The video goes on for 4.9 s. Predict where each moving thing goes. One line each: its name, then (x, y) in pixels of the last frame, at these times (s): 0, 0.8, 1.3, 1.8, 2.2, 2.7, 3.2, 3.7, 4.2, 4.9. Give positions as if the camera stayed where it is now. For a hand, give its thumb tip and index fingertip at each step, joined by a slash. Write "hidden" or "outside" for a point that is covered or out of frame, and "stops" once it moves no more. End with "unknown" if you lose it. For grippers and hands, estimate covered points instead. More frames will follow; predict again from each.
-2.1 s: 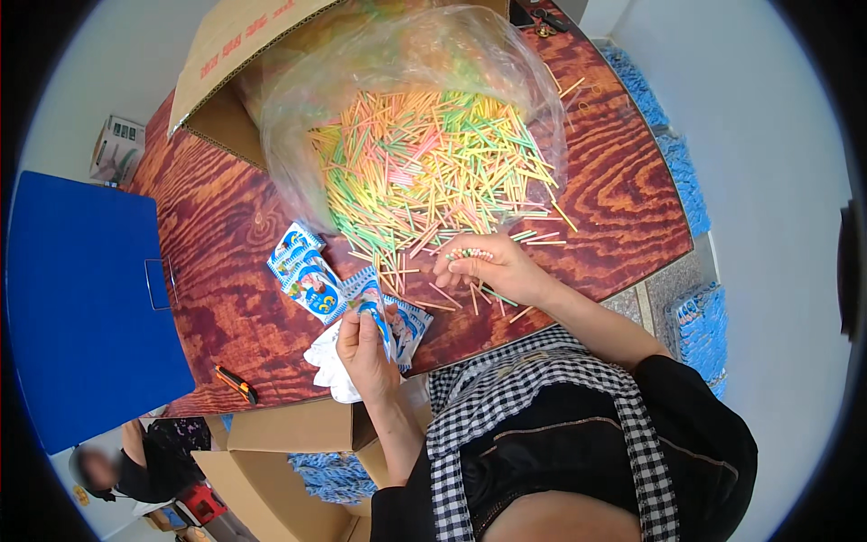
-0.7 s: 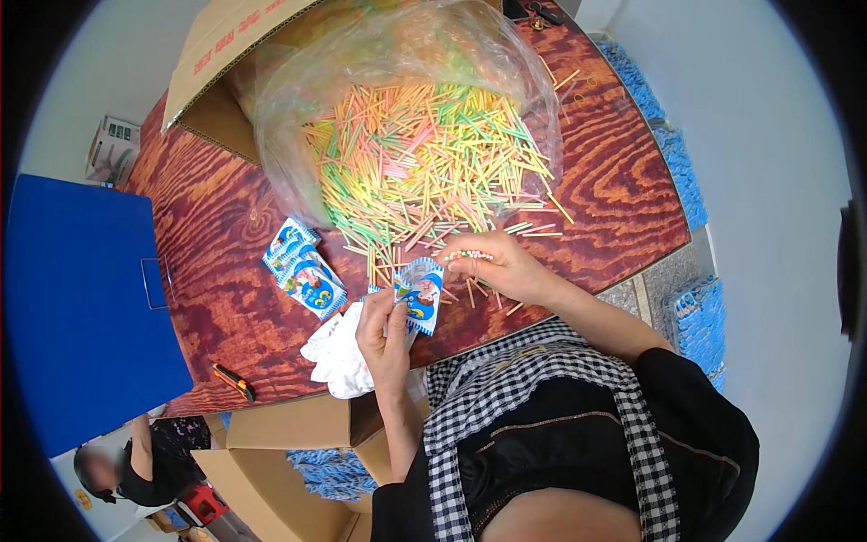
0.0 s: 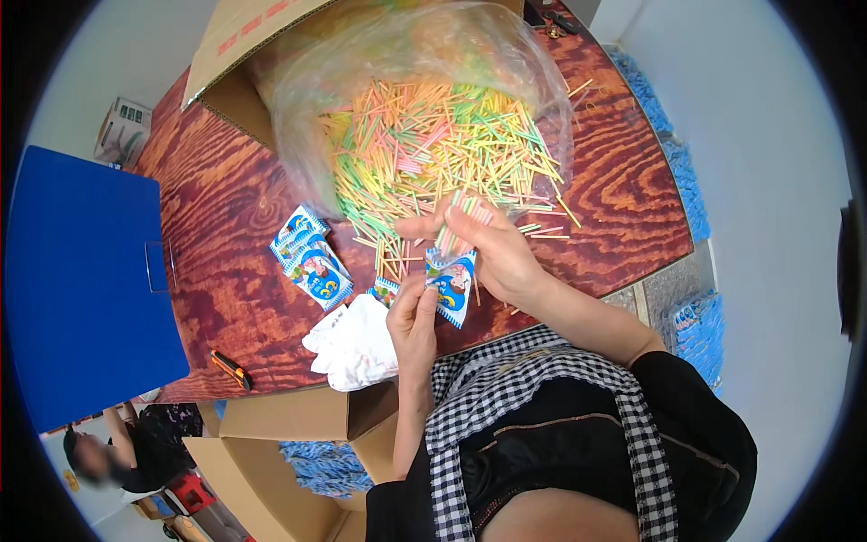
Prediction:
blue and white candy packet: (450, 285) (460, 306) (499, 308) (329, 302) (319, 266) (323, 274) (317, 278) stops
blue and white candy packet: hidden hidden hidden hidden hidden (394, 289) (415, 285) (435, 289) (380, 282) (393, 338)
blue and white candy packet: hidden hidden hidden hidden hidden hidden hidden (463, 332) (421, 314) (389, 310)
left hand: (433, 290)/(438, 283) (436, 311)/(435, 296) (490, 307)/(492, 290) (317, 297)/(323, 286) (332, 267)/(283, 268) (337, 282)/(297, 281) (325, 293)/(307, 301) (428, 289)/(430, 285) (376, 299)/(385, 302) (382, 342)/(382, 342)
right hand: (455, 209)/(437, 214) (465, 314)/(435, 265) (517, 296)/(509, 293) (419, 281)/(416, 264) (393, 295)/(403, 283) (412, 267)/(415, 267) (436, 254)/(432, 250) (452, 267)/(448, 262) (441, 286)/(434, 271) (409, 299)/(403, 284)

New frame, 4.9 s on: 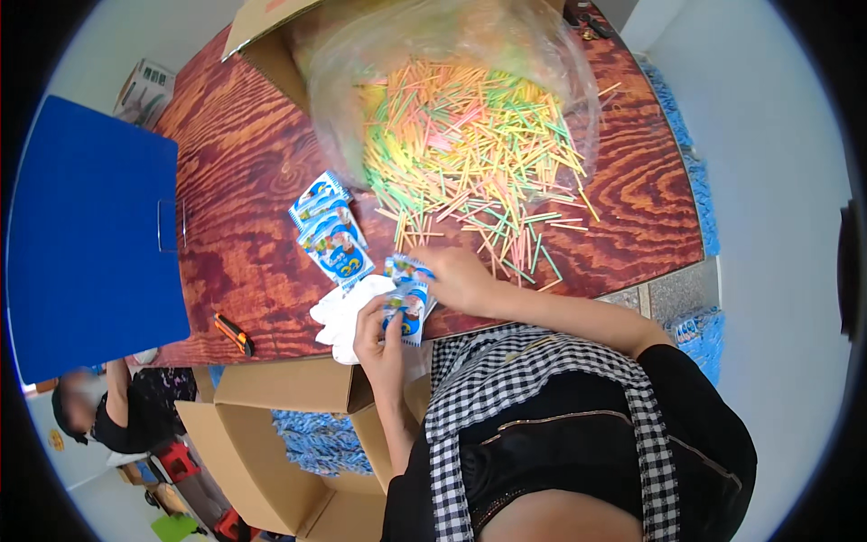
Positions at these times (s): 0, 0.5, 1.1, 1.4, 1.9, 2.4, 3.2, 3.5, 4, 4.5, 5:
blue and white candy packet: (404, 314) (392, 306) (391, 315) (387, 318) (462, 267) (444, 267) (439, 260) (431, 248) (488, 189) (422, 184) (419, 190)
blue and white candy packet: (410, 275) (428, 252) (406, 276) (408, 264) stops
bunch of colorful candy sticks: hidden hidden hidden hidden hidden hidden (480, 83) (510, 91) (501, 233) (471, 190) (484, 214)
left hand: (392, 317)/(392, 317) (390, 307)/(387, 305) (382, 322)/(377, 314) (377, 324)/(376, 319) (448, 267)/(453, 271) (431, 270)/(438, 271) (430, 263)/(437, 261) (425, 254)/(433, 252) (467, 187)/(476, 187) (427, 184)/(441, 173) (420, 193)/(434, 189)
right hand: (422, 276)/(418, 261) (449, 239)/(448, 220) (415, 279)/(406, 258) (419, 261)/(421, 239) (464, 242)/(473, 239) (427, 137)/(433, 131) (472, 97)/(472, 103) (494, 99)/(491, 109) (474, 209)/(466, 220) (452, 199)/(446, 199) (466, 218)/(459, 224)

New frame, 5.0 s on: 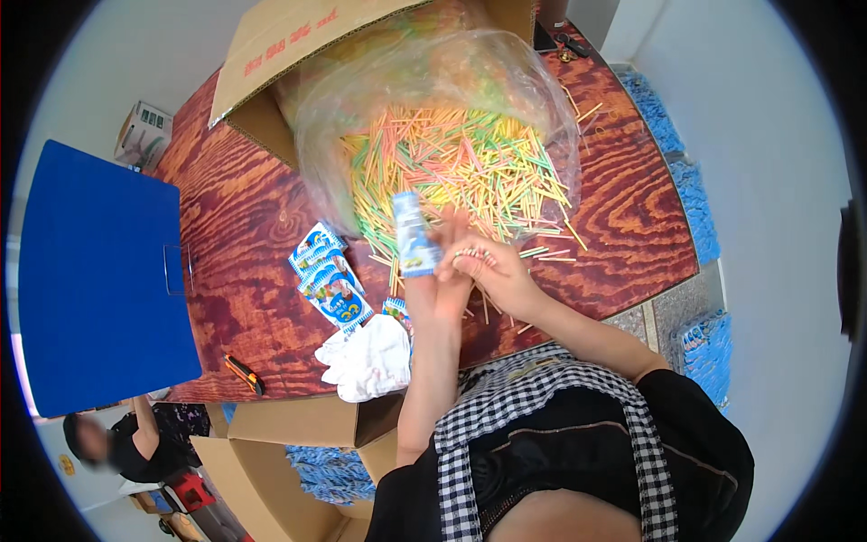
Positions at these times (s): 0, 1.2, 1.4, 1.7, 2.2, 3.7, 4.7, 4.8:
blue and white candy packet: (413, 234) (441, 266) (443, 272) (534, 302) (406, 277) (423, 295) (480, 291) (480, 291)
bunch of colorful candy sticks: (474, 256) (498, 243) (498, 243) (498, 249) (498, 250) (496, 253) (482, 243) (480, 241)
left hand: (414, 237)/(427, 233) (433, 259)/(459, 260) (440, 273)/(457, 274) (504, 300)/(504, 296) (404, 295)/(410, 292) (414, 301)/(419, 298) (460, 294)/(458, 285) (458, 295)/(458, 286)
right hand: (457, 261)/(450, 267) (482, 246)/(470, 247) (480, 250)/(468, 248) (478, 258)/(467, 247) (483, 253)/(469, 257) (480, 257)/(466, 265) (470, 231)/(454, 236) (465, 231)/(448, 240)

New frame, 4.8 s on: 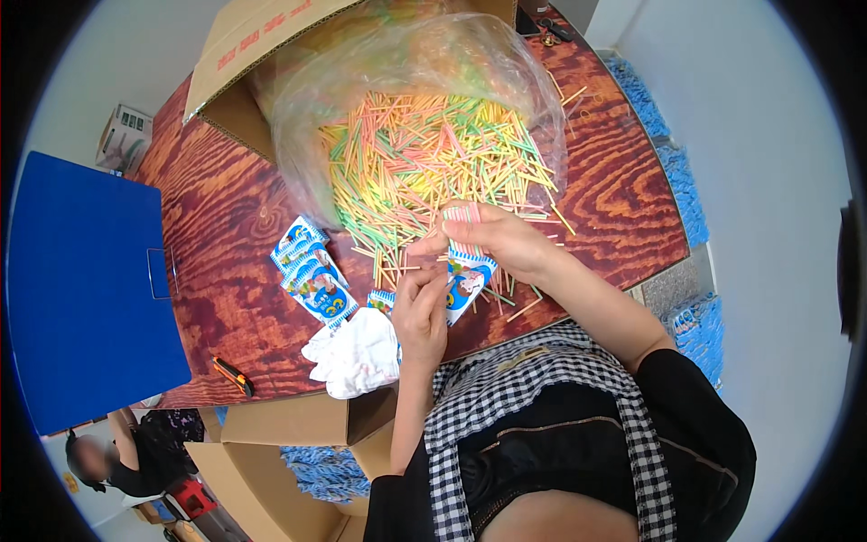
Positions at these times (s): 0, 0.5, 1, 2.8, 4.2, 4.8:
blue and white candy packet: (466, 280) (465, 280) (462, 285) (327, 294) stops
blue and white candy packet: (382, 302) (382, 302) (382, 302) (382, 302) (416, 278) (432, 259)
bunch of colorful candy sticks: (463, 229) (465, 231) (460, 247) hidden hidden hidden
left hand: (443, 286)/(442, 276) (445, 284)/(442, 274) (447, 286)/(443, 274) (322, 290)/(292, 284) (404, 273)/(398, 271) (378, 283)/(358, 264)
right hand: (448, 219)/(430, 229) (448, 222)/(432, 226) (461, 235)/(427, 230) (395, 304)/(396, 290) (429, 253)/(430, 250) (450, 242)/(451, 245)

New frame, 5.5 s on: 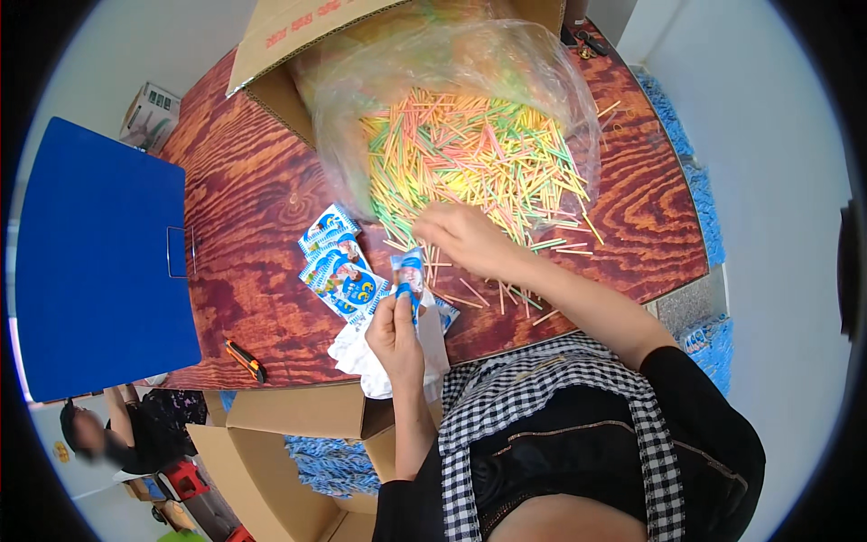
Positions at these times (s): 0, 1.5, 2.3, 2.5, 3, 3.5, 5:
blue and white candy packet: (409, 280) (433, 227) (486, 174) (463, 178) (432, 211) (438, 227) (428, 265)
bunch of yellow and green candy sticks: hidden (513, 183) (506, 234) (511, 235) (492, 216) (490, 226) (533, 216)
left hand: (409, 298)/(417, 302) (424, 239)/(432, 238) (472, 187)/(479, 190) (448, 190)/(457, 190) (428, 204)/(443, 190) (435, 229)/(455, 204) (423, 275)/(433, 266)
right hand: (418, 239)/(426, 236) (508, 184)/(487, 186) (482, 234)/(482, 235) (489, 220)/(485, 223) (467, 218)/(472, 173) (465, 235)/(459, 233) (513, 203)/(502, 201)

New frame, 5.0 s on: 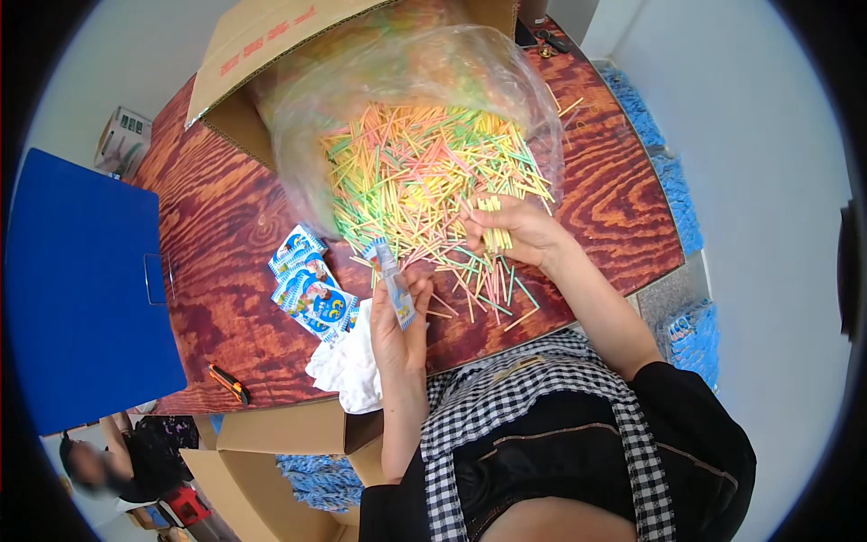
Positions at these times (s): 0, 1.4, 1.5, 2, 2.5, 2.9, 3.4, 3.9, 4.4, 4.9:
blue and white candy packet: (392, 282) (466, 311) (481, 315) (353, 324) (361, 314) (360, 297) (363, 293) (367, 295) (374, 297) (446, 299)
bunch of yellow and green candy sticks: (493, 224) hidden hidden (471, 268) (471, 278) (470, 274) (471, 276) (471, 278) (472, 279) (460, 219)
left hand: (388, 291)/(397, 282) (444, 310)/(447, 292) (457, 309)/(457, 302) (351, 324)/(355, 291) (360, 323)/(365, 308) (356, 312)/(371, 301) (360, 309)/(369, 297) (360, 313)/(371, 302) (375, 312)/(378, 300) (431, 307)/(436, 299)
right hand: (471, 213)/(461, 211) (449, 299)/(432, 276) (451, 301)/(434, 273) (447, 279)/(441, 286) (448, 288)/(441, 289) (448, 288)/(443, 287) (449, 289)/(444, 288) (449, 292)/(443, 291) (449, 291)/(445, 292) (460, 183)/(432, 207)

